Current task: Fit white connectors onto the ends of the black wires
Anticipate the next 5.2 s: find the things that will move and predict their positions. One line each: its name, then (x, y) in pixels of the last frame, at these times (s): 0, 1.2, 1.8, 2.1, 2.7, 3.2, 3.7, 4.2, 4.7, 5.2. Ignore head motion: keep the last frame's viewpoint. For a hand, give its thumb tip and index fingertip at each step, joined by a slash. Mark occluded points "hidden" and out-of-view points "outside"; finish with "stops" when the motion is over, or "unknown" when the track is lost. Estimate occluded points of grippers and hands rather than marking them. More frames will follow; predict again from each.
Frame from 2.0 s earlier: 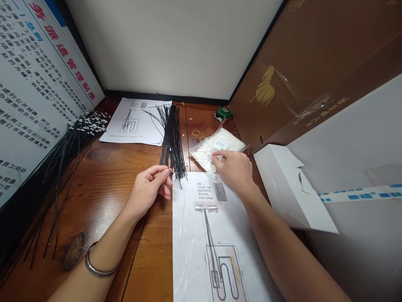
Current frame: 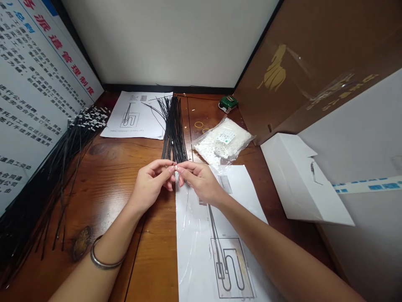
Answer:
left hand: (178, 168)/(175, 166) (177, 166)/(175, 170) (178, 169)/(178, 172) (177, 169)/(178, 173) (177, 170)/(176, 176) stops
right hand: (177, 168)/(172, 174) (177, 167)/(173, 164) (181, 163)/(182, 168) (180, 164)/(180, 166) (179, 166)/(179, 168) stops

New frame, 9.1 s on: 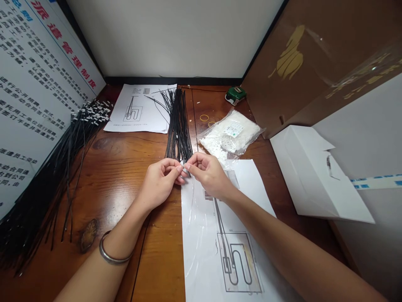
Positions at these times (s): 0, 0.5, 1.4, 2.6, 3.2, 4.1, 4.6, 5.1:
thin black wire: hidden (181, 165) hidden hidden (180, 164) (181, 164) (182, 164) (141, 221)
small white connector: (184, 166) (183, 165) (182, 165) (182, 164) (183, 163) (183, 161) (184, 163) (182, 119)
left hand: (186, 166)/(183, 171) (186, 164)/(181, 167) (185, 162)/(181, 166) (186, 164)/(182, 168) (186, 163)/(183, 166) (185, 162)/(183, 166) (185, 164)/(183, 167) (170, 153)/(170, 151)
right hand: (183, 165)/(188, 169) (185, 166)/(186, 172) (184, 163)/(185, 165) (186, 166)/(185, 169) (187, 163)/(188, 166) (186, 165)/(185, 164) (189, 163)/(186, 165) (230, 142)/(227, 145)

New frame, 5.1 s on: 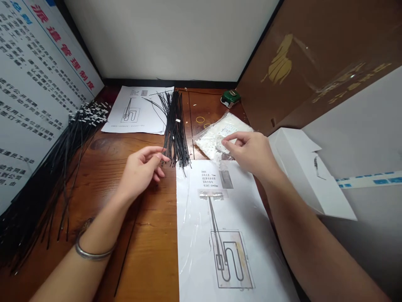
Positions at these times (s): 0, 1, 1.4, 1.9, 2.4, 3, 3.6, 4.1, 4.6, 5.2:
thin black wire: hidden hidden (185, 168) (182, 164) (185, 185) (191, 184) (185, 186) (187, 192) (180, 219) (177, 214)
small white connector: hidden hidden (192, 166) (198, 164) (192, 165) (193, 168) hidden hidden (183, 193) (186, 169)
left hand: (166, 154)/(166, 152) (182, 172)/(179, 182) (184, 175)/(186, 183) (183, 163)/(184, 167) (189, 175)/(188, 177) (170, 147)/(173, 144) (191, 144)/(191, 146) (201, 153)/(205, 155) (182, 169)/(180, 183) (186, 194)/(181, 205)
right hand: (223, 143)/(221, 146) (225, 146)/(221, 147) (191, 166)/(193, 166) (194, 165)/(199, 166) (191, 163)/(192, 165) (190, 166)/(192, 168) (185, 180)/(187, 179) (186, 188)/(188, 188) (182, 197)/(184, 196) (185, 170)/(185, 170)

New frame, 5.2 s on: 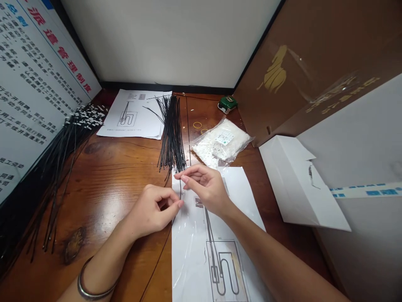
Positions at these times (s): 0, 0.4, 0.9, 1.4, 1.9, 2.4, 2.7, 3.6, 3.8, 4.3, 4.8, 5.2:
thin black wire: (172, 225) (176, 228) (178, 224) (172, 228) (157, 227) (153, 226) (148, 234) (144, 238) (144, 239) (150, 237) (152, 238) (142, 241)
small white connector: (182, 177) (183, 174) (186, 177) (178, 191) (175, 188) (185, 172) (185, 172) (183, 175) stops
left hand: (182, 202)/(176, 214) (182, 219)/(173, 233) (174, 171)/(175, 180) (177, 166)/(178, 172) (174, 161)/(176, 163) (183, 166)/(184, 163) (184, 172)/(183, 177) (185, 173)/(182, 179) (185, 173)/(182, 181) (187, 177)/(186, 186) (188, 176)/(185, 184) (185, 175)/(181, 184)
right hand: (180, 178)/(181, 178) (183, 174)/(183, 175) (185, 178)/(186, 179) (177, 192)/(175, 191) (176, 189)/(177, 189) (185, 173)/(185, 173) (187, 173)/(187, 172) (183, 177)/(179, 175) (183, 176)/(181, 175) (185, 173)/(184, 173) (185, 174)/(184, 173) (184, 177)/(182, 176)

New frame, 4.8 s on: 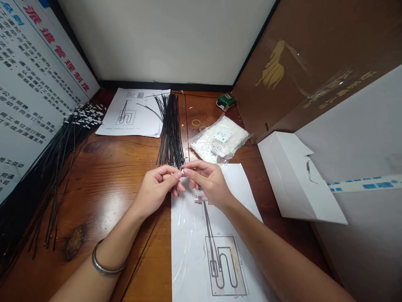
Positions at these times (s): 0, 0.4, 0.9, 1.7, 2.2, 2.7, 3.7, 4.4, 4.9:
thin black wire: (151, 233) (141, 237) (141, 237) (140, 238) (140, 238) (141, 238) stops
right hand: (183, 171)/(182, 170) (182, 173)/(180, 173) (183, 171)/(181, 170) (183, 170)/(182, 168) (184, 170)/(182, 169) (184, 167)/(181, 166) (184, 167)/(183, 172) (186, 169)/(189, 174) (185, 170)/(189, 176)

